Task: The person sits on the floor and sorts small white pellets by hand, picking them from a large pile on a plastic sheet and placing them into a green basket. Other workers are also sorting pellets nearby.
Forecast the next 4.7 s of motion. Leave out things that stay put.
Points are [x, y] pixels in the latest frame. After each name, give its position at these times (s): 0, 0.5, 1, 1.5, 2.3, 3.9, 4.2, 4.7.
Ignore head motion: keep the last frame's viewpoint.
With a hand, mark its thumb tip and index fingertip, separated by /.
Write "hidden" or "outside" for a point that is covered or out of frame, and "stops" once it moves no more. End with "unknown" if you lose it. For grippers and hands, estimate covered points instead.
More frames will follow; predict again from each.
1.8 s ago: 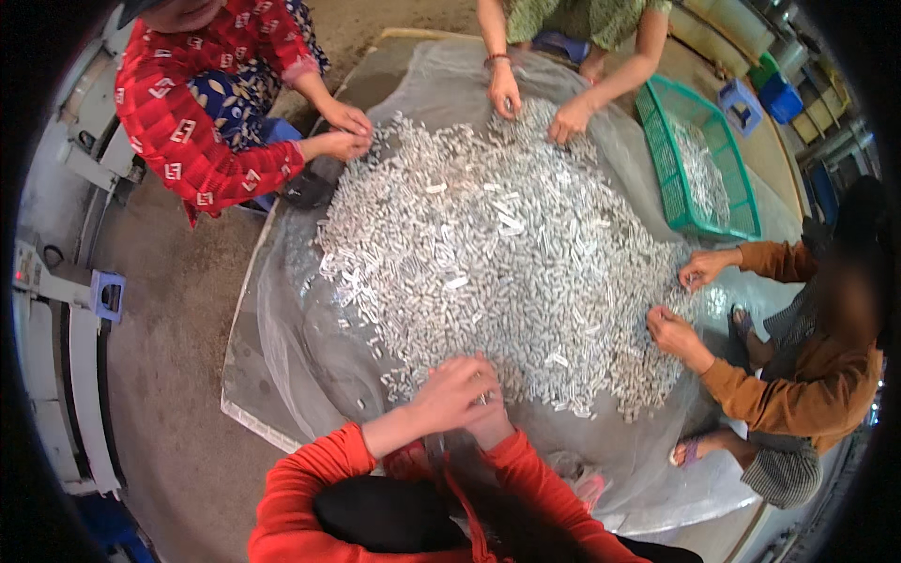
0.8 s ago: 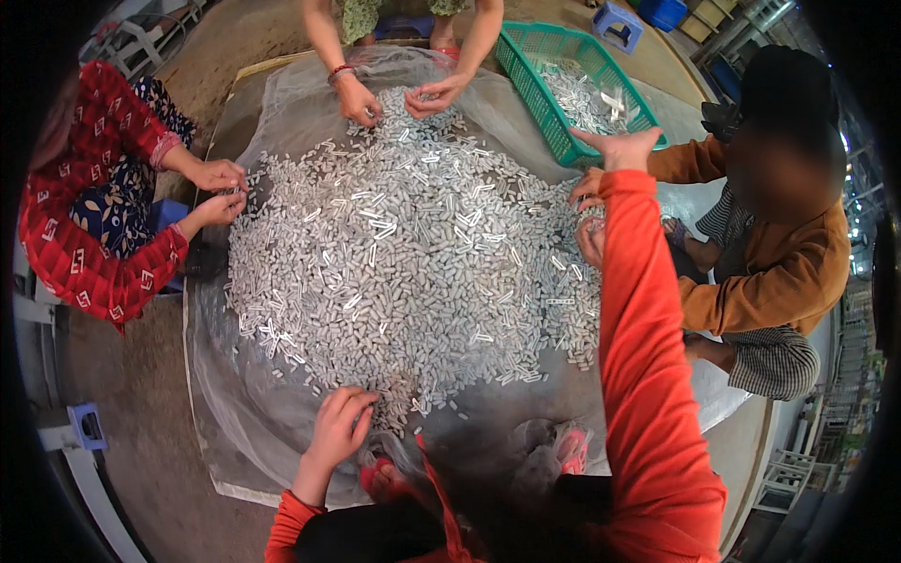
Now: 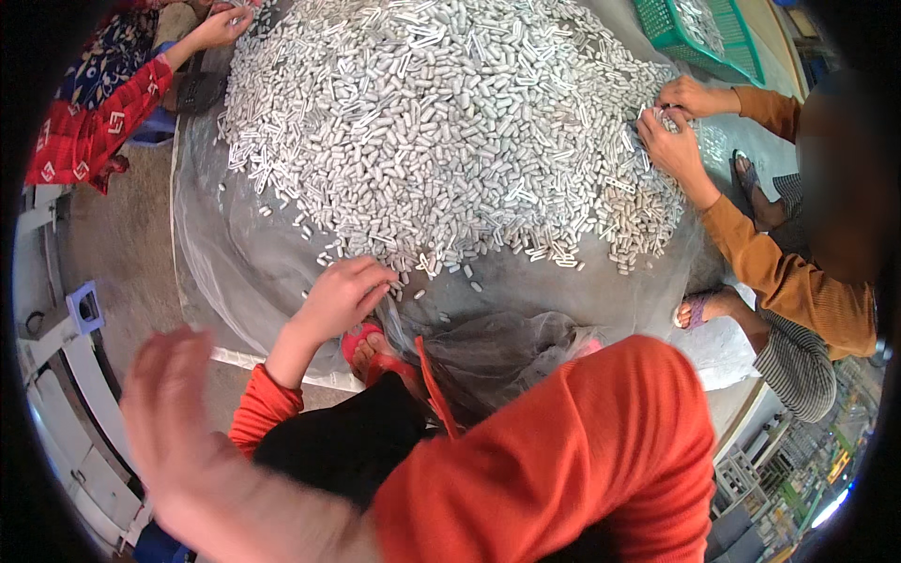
handful of white pellets: hidden hidden hidden hidden [435, 213] hidden hidden [450, 228]
handful of white pellets: hidden hidden hidden hidden [322, 203] hidden [333, 219] [343, 238]
left hand: [384, 296]/[389, 286] [356, 292]/[335, 259] [383, 257]/[342, 216] [317, 221]/[312, 207] [325, 210]/[330, 197] [372, 213]/[357, 201] [348, 221]/[345, 216] [379, 248]/[368, 235]
right hand: [291, 509]/[259, 490] [447, 295]/[458, 275] [382, 247]/[384, 218] [429, 208]/[427, 193] [428, 213]/[433, 200] [411, 237]/[407, 222] [411, 237]/[411, 231] [445, 236]/[442, 221]

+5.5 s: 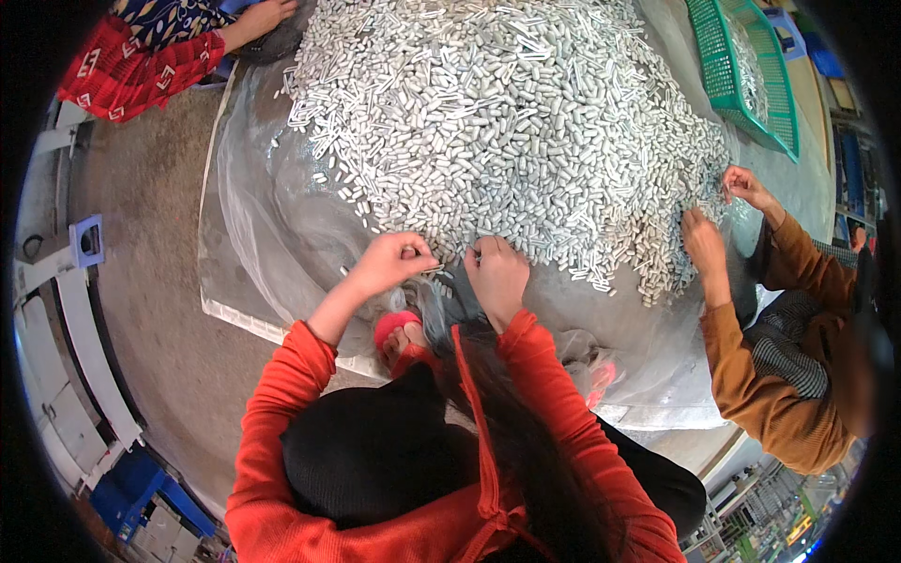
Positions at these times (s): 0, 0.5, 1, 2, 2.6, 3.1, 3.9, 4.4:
handful of white pellets: [477, 256] [498, 250] [504, 263] [491, 263] [563, 248] [649, 231] [594, 254] [604, 243]
handful of white pellets: [411, 252] [393, 251] [392, 243] [390, 229] [432, 211] [486, 189] [411, 113] [547, 210]
left hand: [427, 266]/[423, 259] [397, 245]/[400, 243] [359, 192]/[359, 183] [406, 238]/[403, 233] [316, 198]/[317, 194] [511, 176]/[517, 178] [464, 105]/[464, 96] [546, 214]/[547, 204]
right hand: [470, 251]/[483, 252] [492, 262]/[488, 258] [499, 252]/[490, 247] [473, 259]/[480, 252] [428, 261]/[440, 251] [633, 228]/[621, 228] [581, 251]/[583, 252] [592, 245]/[597, 233]

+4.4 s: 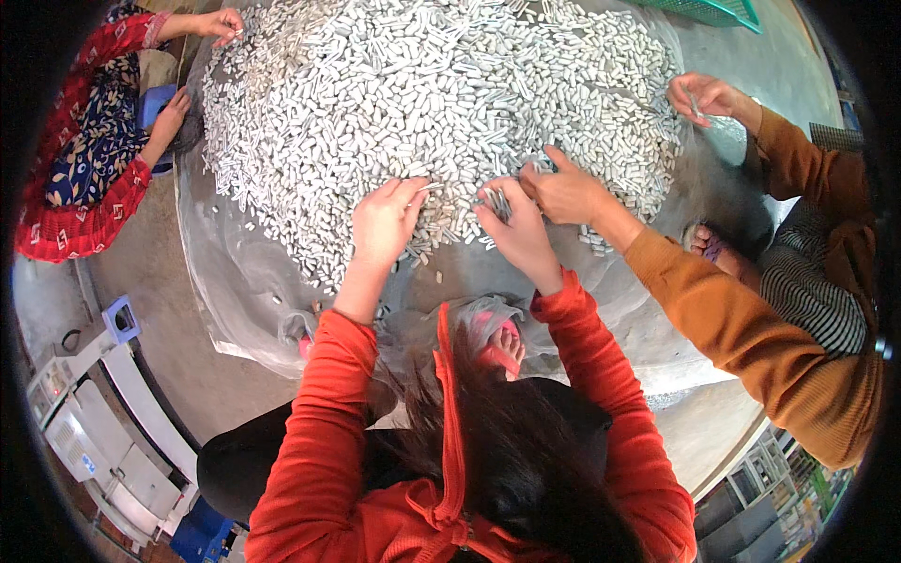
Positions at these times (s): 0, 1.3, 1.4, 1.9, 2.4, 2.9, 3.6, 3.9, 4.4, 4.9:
handful of white pellets: [496, 201] hidden hidden hidden [497, 240] [497, 247] [496, 256] [487, 257] [473, 258] [554, 252]
handful of white pellets: [424, 189] [415, 258] [414, 263] [375, 260] [376, 261] [377, 263] [381, 252] [383, 248] [411, 244] [442, 241]
left hand: [423, 193]/[422, 183] [394, 243]/[391, 236] [410, 258]/[408, 253] [372, 238]/[385, 221] [432, 247]/[429, 243] [363, 240]/[371, 260] [439, 287]/[426, 280] [400, 256]/[390, 254] [412, 278]/[403, 268] [454, 247]/[458, 243]
right hand: [482, 209]/[483, 194] [455, 239]/[444, 215] [463, 255]/[451, 230] [452, 252]/[455, 238] [477, 245]/[478, 241] [460, 292]/[474, 277] [487, 260]/[486, 250] [468, 261]/[470, 251] [461, 264]/[469, 257] [546, 234]/[542, 223]

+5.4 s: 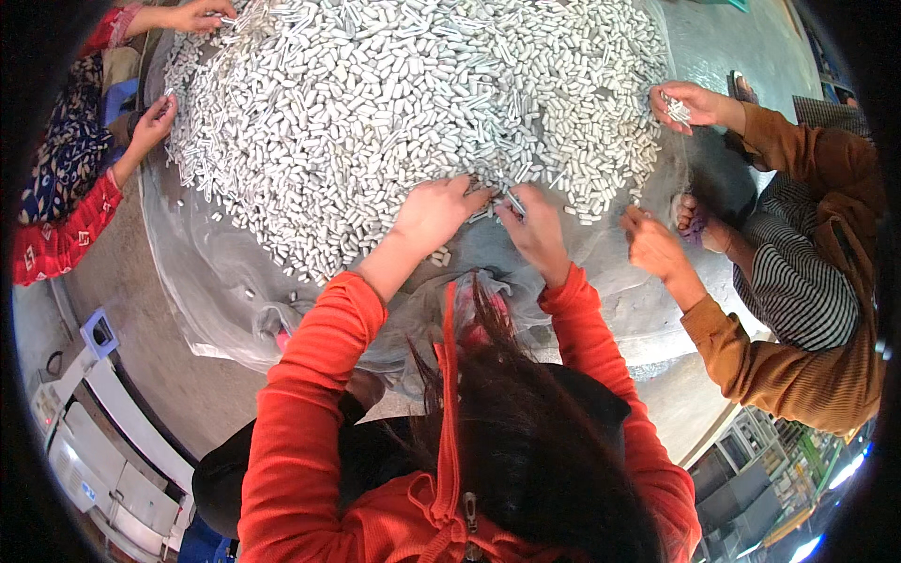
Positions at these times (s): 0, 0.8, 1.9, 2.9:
handful of white pellets: [512, 204] hidden [513, 117] [613, 76]
handful of white pellets: hidden hidden [491, 129] [613, 76]
left hand: [466, 205]/[483, 190] [458, 214]/[464, 204] [512, 131]/[497, 89] [448, 284]/[460, 265]
right hand: [503, 210]/[513, 199] [517, 227]/[519, 210] [542, 88]/[511, 84] [653, 55]/[630, 36]

